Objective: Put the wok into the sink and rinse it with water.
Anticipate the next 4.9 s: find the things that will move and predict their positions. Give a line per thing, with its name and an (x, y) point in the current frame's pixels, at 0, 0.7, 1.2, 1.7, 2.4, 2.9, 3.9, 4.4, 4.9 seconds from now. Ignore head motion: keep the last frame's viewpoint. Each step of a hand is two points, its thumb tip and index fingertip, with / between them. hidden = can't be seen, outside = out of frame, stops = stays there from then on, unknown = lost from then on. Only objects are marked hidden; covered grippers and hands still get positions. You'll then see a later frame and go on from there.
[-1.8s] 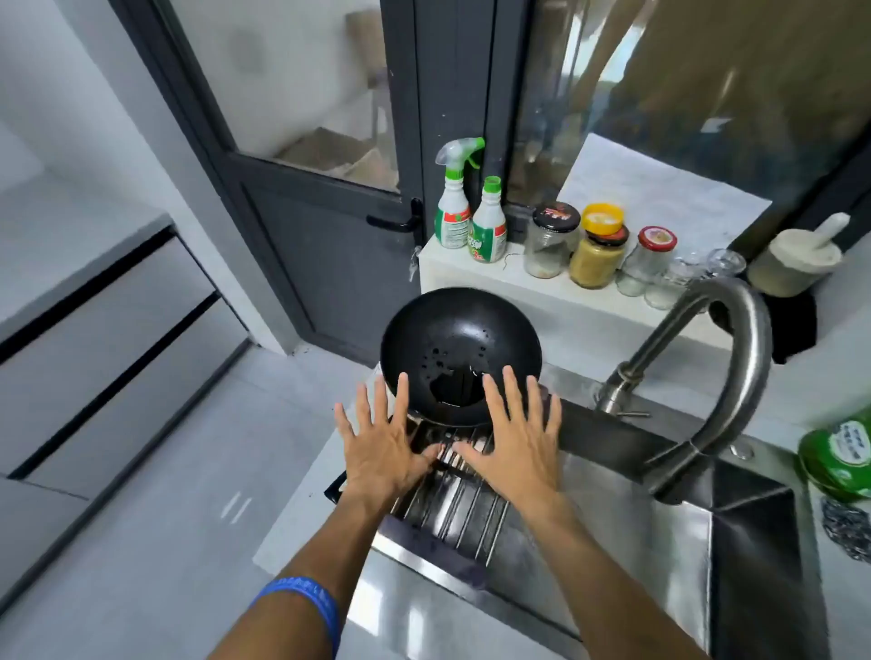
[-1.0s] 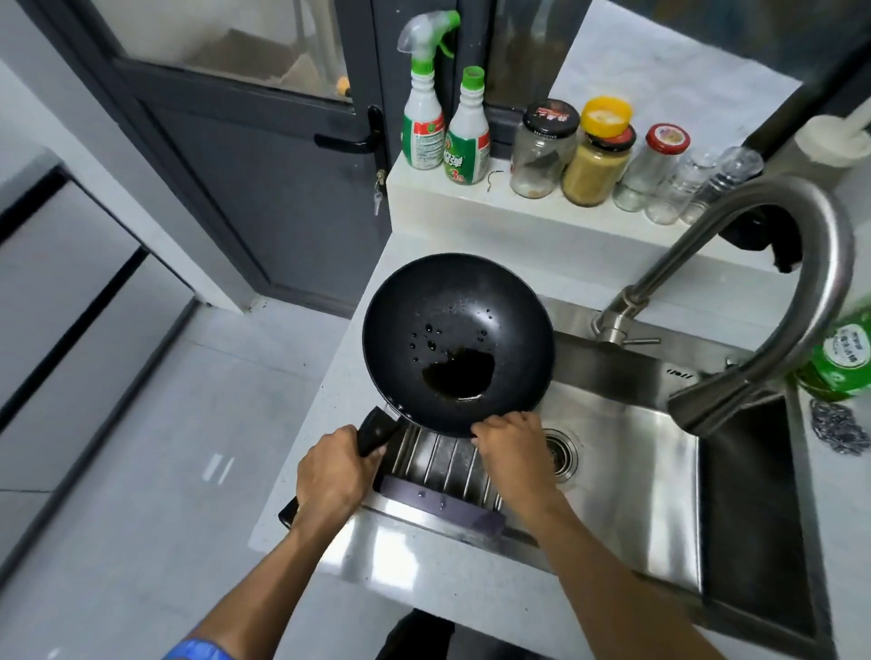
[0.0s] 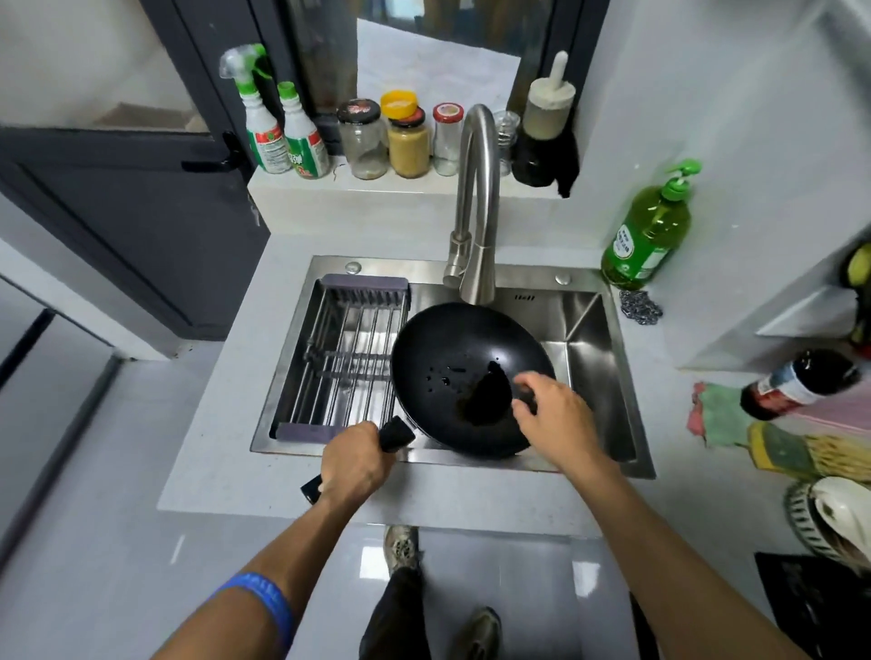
black wok: (471, 378) (477, 355) (491, 348) (492, 326) (486, 340) stops
steel gooseneck faucet spout: (480, 129) (533, 141) (542, 133) stops
steel pull-out spray head: (479, 276) (544, 259) (557, 250) (556, 255) (537, 314) (536, 323) (512, 291) (536, 294) (561, 317)
left hand: (393, 449)/(375, 446) (412, 403)/(404, 399) (434, 399)/(421, 388) (479, 267)/(481, 274) (399, 424)/(396, 419) stops
right hand: (515, 400)/(514, 376) (523, 255)/(541, 251) (542, 246)/(556, 247) (541, 251)/(549, 254) (521, 301)/(533, 313) (517, 315)/(527, 330) (500, 284)/(503, 293) (523, 289)/(531, 302) (544, 312)/(558, 326)

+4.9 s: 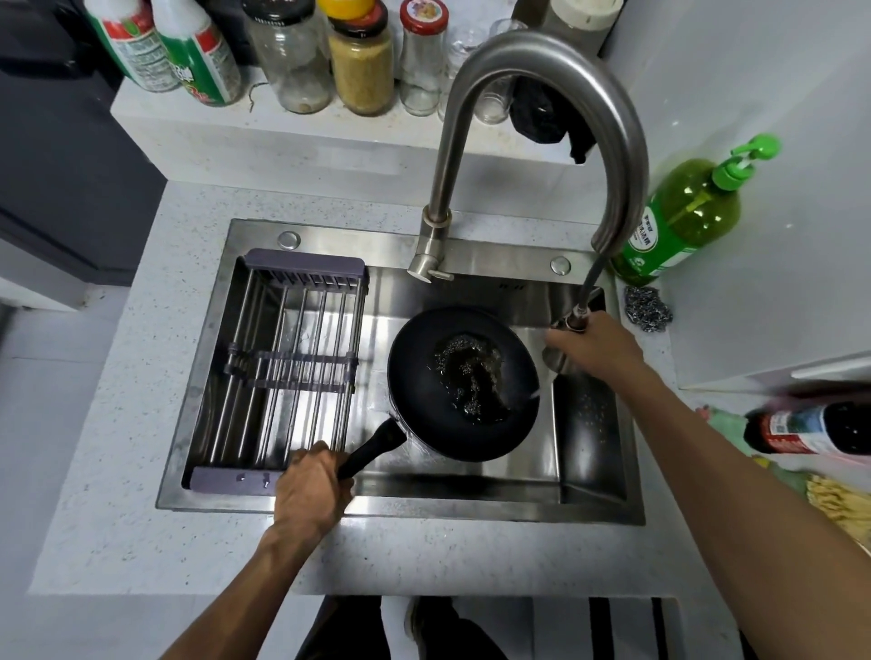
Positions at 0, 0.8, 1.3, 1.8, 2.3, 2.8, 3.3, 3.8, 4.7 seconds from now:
black wok: (463, 384) (449, 388) (442, 379) (453, 380) (461, 387) (456, 392) (455, 387) stops
steel pull-out spray head: (563, 343) (481, 337) (508, 300) (550, 323) (519, 370) (489, 351) (486, 309) (538, 328) (493, 317)
right hand: (544, 337)/(558, 353) (464, 326)/(466, 343) (489, 292)/(496, 298) (532, 328)/(538, 335) (500, 359)/(516, 371) (478, 344)/(483, 359) (473, 309)/(478, 297) (518, 336)/(522, 338) (476, 318)/(482, 304)

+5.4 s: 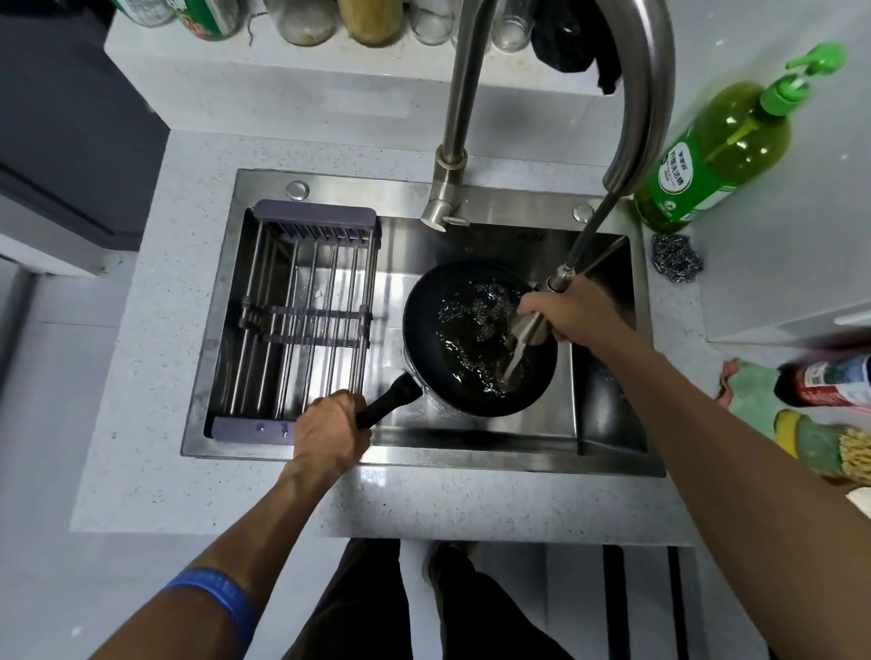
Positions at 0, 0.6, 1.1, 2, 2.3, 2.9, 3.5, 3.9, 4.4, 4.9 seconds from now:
black wok: (479, 337) (478, 337) (481, 338) (483, 338) (481, 339) (549, 371) (529, 346) (538, 328) (493, 346) (498, 352)
steel pull-out spray head: (539, 316) (532, 265) (567, 286) (589, 230) stops
left hand: (367, 425)/(362, 417) (367, 423)/(362, 414) (372, 423)/(365, 412) (410, 403)/(399, 379) (417, 394)/(398, 381) (451, 432)/(444, 434) (444, 436)/(432, 415) (459, 428)/(444, 404) (404, 421)/(392, 402) (404, 429)/(397, 407)
right hand: (515, 305)/(531, 322) (513, 270)/(518, 264) (545, 293)/(554, 306) (574, 364)/(572, 371) (527, 400)/(524, 389) (602, 314)/(626, 322) (605, 404)/(601, 380) (615, 393)/(621, 357) (478, 377)/(490, 338) (480, 336)/(496, 301)

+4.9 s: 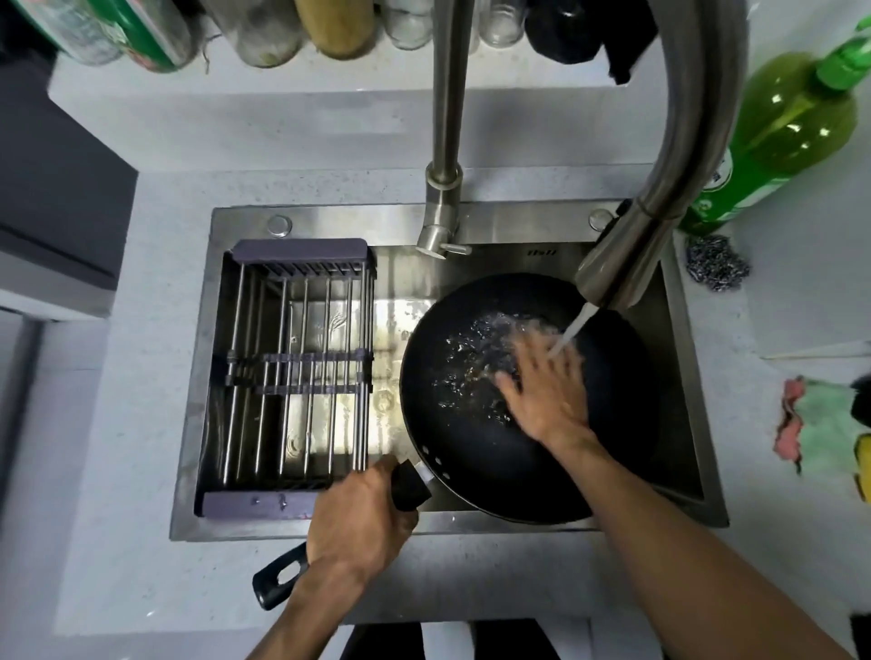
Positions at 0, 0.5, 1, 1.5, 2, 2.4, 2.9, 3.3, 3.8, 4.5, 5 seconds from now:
black wok: (517, 397) (498, 370) (502, 366) (508, 396) (493, 388) (504, 391) (506, 388) (518, 361) (505, 367) (498, 374) (498, 374)
steel gooseneck faucet spout: (705, 54) (705, 54) (705, 54) (705, 54) (705, 54) (705, 54) (705, 54) (705, 54) (705, 54) outside outside
steel pull-out spray head: (623, 259) (623, 259) (623, 259) (623, 259) (623, 259) (623, 259) (623, 259) (623, 259) (623, 259) (623, 253) (593, 253)
thin steel faucet lever: (457, 249) (457, 249) (457, 249) (457, 249) (457, 249) (457, 249) (457, 249) (457, 249) (457, 249) (456, 236) (406, 227)
left hand: (415, 499)/(405, 471) (405, 486)/(392, 472) (404, 474)/(388, 454) (385, 487)/(374, 462) (395, 495)/(381, 472) (403, 499)/(393, 477) (428, 494)/(398, 489) (468, 468)/(445, 494) (452, 457)/(422, 442) (475, 258)/(463, 238) (446, 371)/(431, 357)
right hand: (494, 372)/(509, 329) (438, 443)/(428, 417) (467, 408)/(483, 366) (459, 357)/(466, 310) (518, 464)/(513, 426) (493, 446)/(514, 398) (543, 396)/(538, 377) (596, 373)/(600, 336) (611, 376)/(636, 330) (585, 278)/(603, 248) (551, 281)/(572, 256)

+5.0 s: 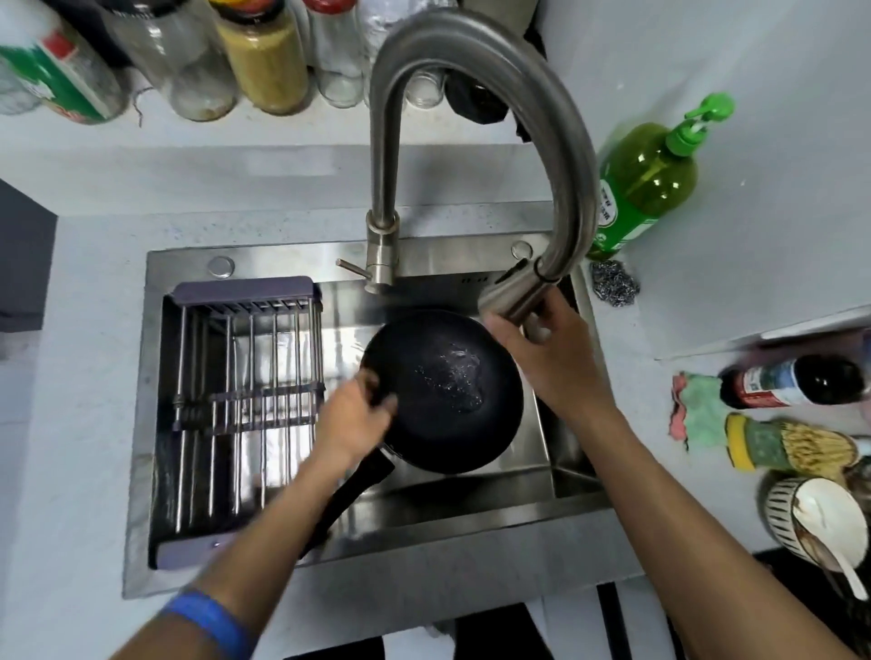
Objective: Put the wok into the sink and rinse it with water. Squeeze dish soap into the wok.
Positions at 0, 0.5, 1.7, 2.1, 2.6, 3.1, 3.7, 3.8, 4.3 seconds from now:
black wok: (442, 391) (460, 383) (587, 355) (631, 272) (622, 215) (618, 242) (557, 327) (531, 359) (463, 403)
steel gooseneck faucet spout: (524, 75) (272, 170) (295, 86) (295, 86) (295, 86) (295, 86) (295, 86) (295, 86) (425, 138)
steel pull-out spray head: (514, 294) (278, 350) (296, 343) (296, 343) (296, 343) (296, 343) (296, 343) (296, 343) (430, 360)
left hand: (399, 395)/(385, 383) (402, 487)/(388, 465) (485, 437)/(456, 418) (497, 345)/(477, 312) (514, 315)/(478, 289) (499, 332)/(468, 303) (460, 443)/(431, 419) (439, 468)/(414, 444) (391, 486)/(373, 471)
right hand: (483, 318)/(499, 296) (290, 382)/(320, 345) (686, 235)/(698, 215) (716, 83)/(696, 104) (698, 91)/(688, 111) (703, 85)/(697, 105) (696, 102)/(686, 98) (575, 200)/(563, 184) (436, 284)/(428, 266)

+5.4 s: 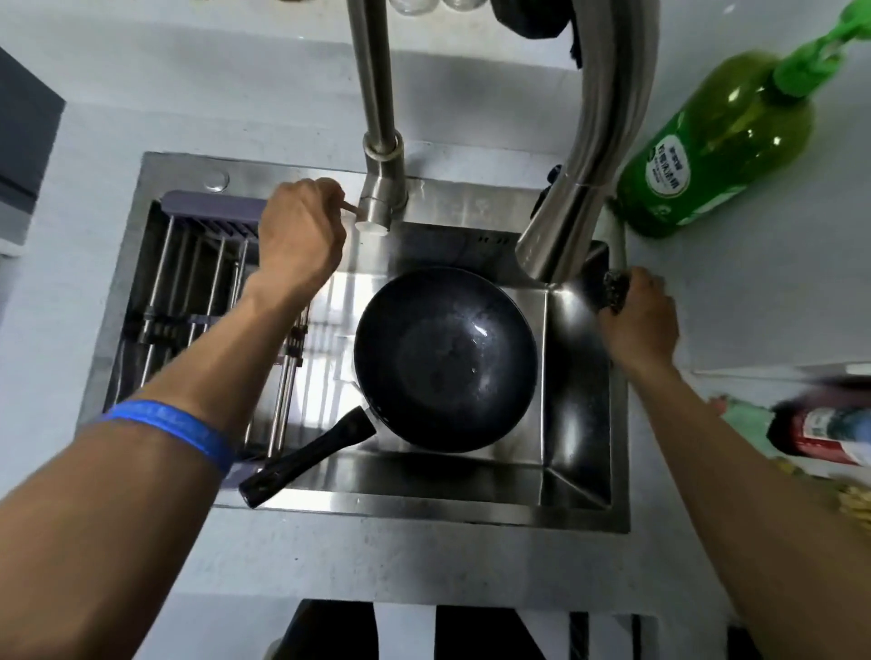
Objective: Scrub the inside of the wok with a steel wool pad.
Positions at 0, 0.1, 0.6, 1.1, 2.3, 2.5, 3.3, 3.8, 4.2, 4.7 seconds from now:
steel wool pad: (616, 288) (609, 294) (535, 363) (500, 381) (405, 372) (458, 360) (407, 372) (460, 360) (434, 377) (440, 326)
left hand: (332, 202)/(335, 216) (331, 212)/(334, 232) (345, 199)/(350, 216) (367, 367)/(347, 324) (349, 427)/(339, 410) (350, 426)/(340, 409) (349, 425)/(339, 410) (346, 428)/(339, 411) stops
right hand: (612, 312)/(628, 280) (604, 318)/(613, 289) (531, 377)/(536, 353) (493, 387)/(495, 373) (395, 385)/(397, 363) (419, 390)/(426, 366) (404, 365)/(409, 340) (433, 374)/(444, 352) (398, 410)/(406, 381) (421, 359)/(425, 334)

